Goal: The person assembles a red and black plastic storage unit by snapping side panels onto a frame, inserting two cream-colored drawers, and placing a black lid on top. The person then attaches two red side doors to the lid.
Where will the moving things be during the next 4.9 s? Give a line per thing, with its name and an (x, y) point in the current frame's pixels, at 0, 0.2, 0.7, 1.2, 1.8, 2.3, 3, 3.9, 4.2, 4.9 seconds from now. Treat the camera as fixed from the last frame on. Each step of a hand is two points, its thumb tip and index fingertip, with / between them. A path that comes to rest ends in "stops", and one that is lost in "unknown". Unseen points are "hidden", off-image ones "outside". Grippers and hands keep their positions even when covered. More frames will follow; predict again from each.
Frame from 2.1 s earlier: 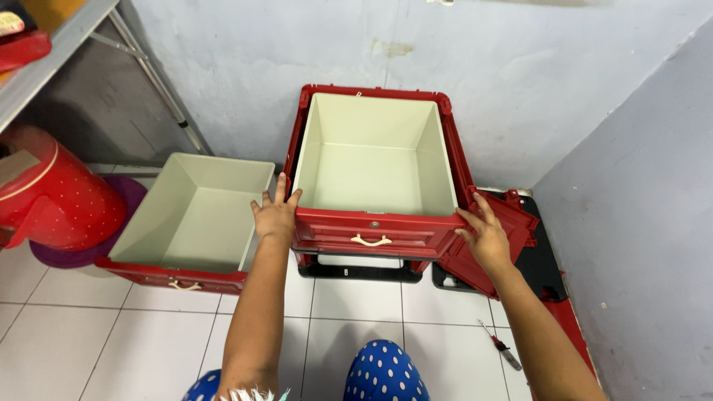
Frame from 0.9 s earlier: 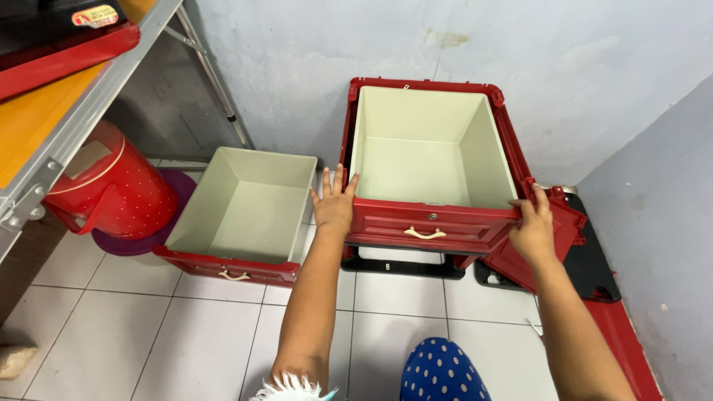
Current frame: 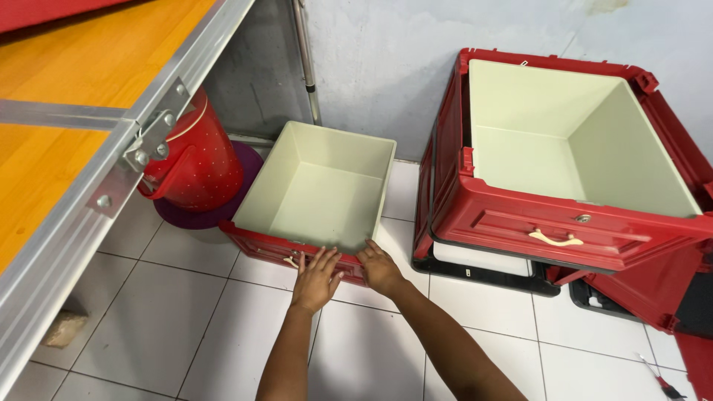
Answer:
cream drawer with red front: (315, 203) (314, 203) (331, 262) (339, 281) (335, 303) (339, 356) (443, 381) (499, 379) (500, 377) (501, 363)
left hand: (342, 273)/(339, 254) (343, 262)/(341, 256) (349, 261)/(352, 255) (272, 277)/(253, 253) (260, 290)/(245, 281) (261, 336)/(250, 331) (356, 344)/(347, 348) (414, 329)/(405, 331) (418, 325)/(408, 327) (425, 312)/(413, 314)
right hand: (365, 273)/(357, 255) (367, 274)/(359, 258) (401, 346)/(393, 332) (404, 287)/(406, 263) (403, 312)/(411, 282) (421, 360)/(428, 338) (531, 382)/(534, 376) (584, 372)/(584, 380) (584, 365)/(583, 369) (580, 345)/(582, 349)

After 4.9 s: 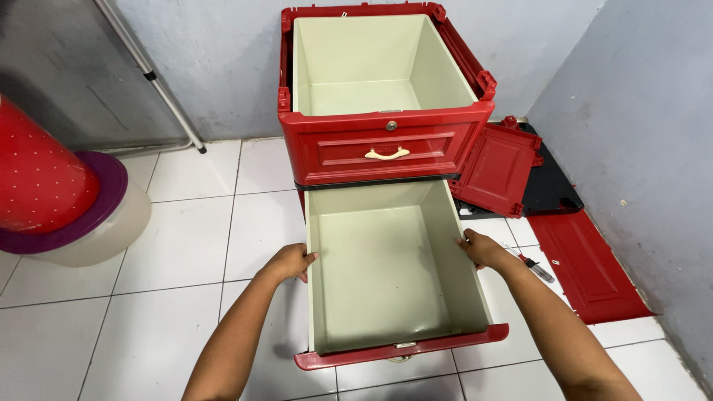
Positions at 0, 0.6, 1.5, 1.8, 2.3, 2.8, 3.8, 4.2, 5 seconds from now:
cream drawer with red front: (393, 274) (392, 270) (393, 269) (390, 267) (394, 250) (392, 244) (381, 221) (380, 205) (380, 203)
left hand: (318, 253)/(311, 261) (318, 264)/(299, 230) (354, 362)/(388, 337) (348, 356)/(384, 336) (355, 307)/(386, 284) (361, 304)/(386, 280) (332, 257)/(344, 229) (329, 235)/(342, 200) (331, 229)/(344, 194)
right hand: (456, 239)/(463, 243) (460, 248)/(460, 229) (461, 349)/(446, 332) (463, 344)/(469, 337) (463, 289)/(462, 273) (459, 277)/(441, 264) (447, 244)/(431, 217) (442, 222)/(424, 195) (443, 217)/(424, 190)

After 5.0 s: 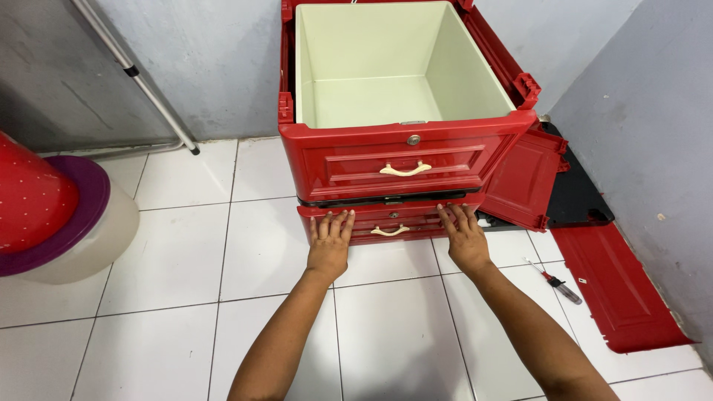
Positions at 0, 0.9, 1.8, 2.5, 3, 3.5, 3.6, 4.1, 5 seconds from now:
cream drawer with red front: (399, 97) (399, 97) (399, 97) (399, 97) (400, 99) (413, 89) (413, 89) (416, 133) (416, 133)
left hand: (336, 249)/(350, 210) (325, 253)/(335, 212) (322, 253)/(336, 213) (337, 258)/(340, 214) (352, 242)/(359, 212) (352, 245)/(360, 210) (353, 247)/(359, 213) (328, 203)/(293, 189) (323, 220)/(297, 188)
right hand: (461, 237)/(440, 206) (465, 237)/(453, 205) (474, 236)/(465, 203) (427, 185)/(422, 175) (430, 158)/(418, 158) (426, 166)/(417, 167) (420, 169)/(411, 172) (486, 196)/(512, 167) (477, 211)/(491, 173)

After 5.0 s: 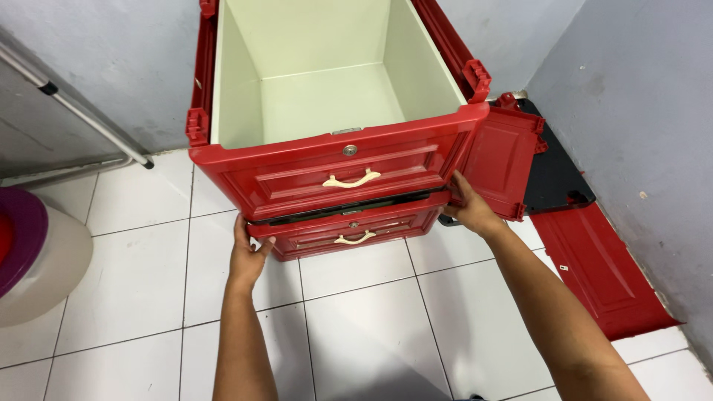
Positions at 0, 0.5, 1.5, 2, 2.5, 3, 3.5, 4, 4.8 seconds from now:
left hand: (274, 235)/(242, 204) (277, 237)/(244, 208) (266, 228)/(243, 212) (264, 232)/(236, 221) (272, 236)/(255, 235) (271, 236)/(246, 228) (268, 235)/(243, 218) (263, 233)/(239, 214) (276, 233)/(248, 219)
right hand: (440, 207)/(452, 165) (441, 205)/(448, 155) (437, 205)/(447, 170) (439, 195)/(444, 177) (435, 196)/(445, 183) (434, 196)/(444, 186) (432, 195)/(442, 175) (432, 193)/(434, 174) (427, 203)/(433, 189)

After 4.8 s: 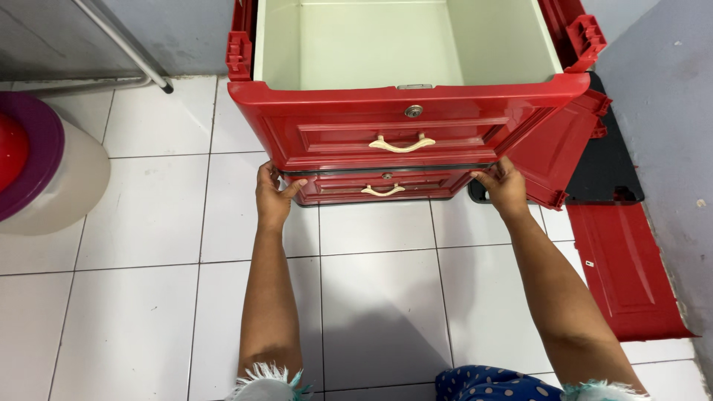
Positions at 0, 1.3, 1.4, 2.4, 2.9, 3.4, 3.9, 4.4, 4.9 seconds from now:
black plastic lid: (596, 158) (596, 158) (596, 158) (596, 158) (601, 129) (631, 114) (677, 95) outside outside
red plastic side panel: (551, 145) (551, 145) (551, 145) (551, 145) (567, 115) (586, 107) (578, 84) (546, 141) (546, 141)
red plastic side panel: hidden hidden hidden (499, 104) (492, 102) (491, 104) (571, 83) (543, 103) (543, 103)
left hand: (307, 180)/(280, 160) (442, 243)/(451, 216) (448, 248)/(458, 221) (470, 236)/(467, 205) (462, 273)/(456, 223) (458, 274)/(453, 224) (464, 275)/(457, 224) (557, 177)/(572, 164) (499, 112)/(495, 82)
right hand: (471, 174)/(480, 160) (485, 221)/(472, 209) (498, 230)/(487, 216) (568, 205)/(559, 210) (562, 187)/(564, 189) (577, 183)/(594, 182) (608, 177)/(635, 170) (656, 171)/(690, 161) outside

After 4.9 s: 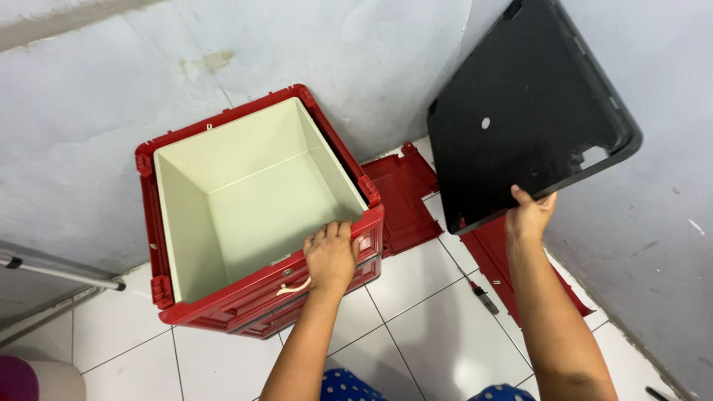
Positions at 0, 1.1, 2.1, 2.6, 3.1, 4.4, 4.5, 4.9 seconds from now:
black plastic lid: (524, 117) (330, 122) (193, 228) (216, 218) (213, 221) (208, 229) stops
left hand: (359, 241)/(348, 221) (278, 253)/(281, 225) (290, 257)/(281, 251) (297, 239)/(287, 231) (300, 285)/(298, 267) (199, 309)/(159, 294) stops
right hand: (514, 188)/(543, 169) (457, 130)/(440, 121) (347, 267)/(335, 215) (352, 249)/(336, 212) (352, 240)/(337, 206) (363, 238)/(345, 206) (365, 236)/(346, 206) (367, 233)/(352, 206)

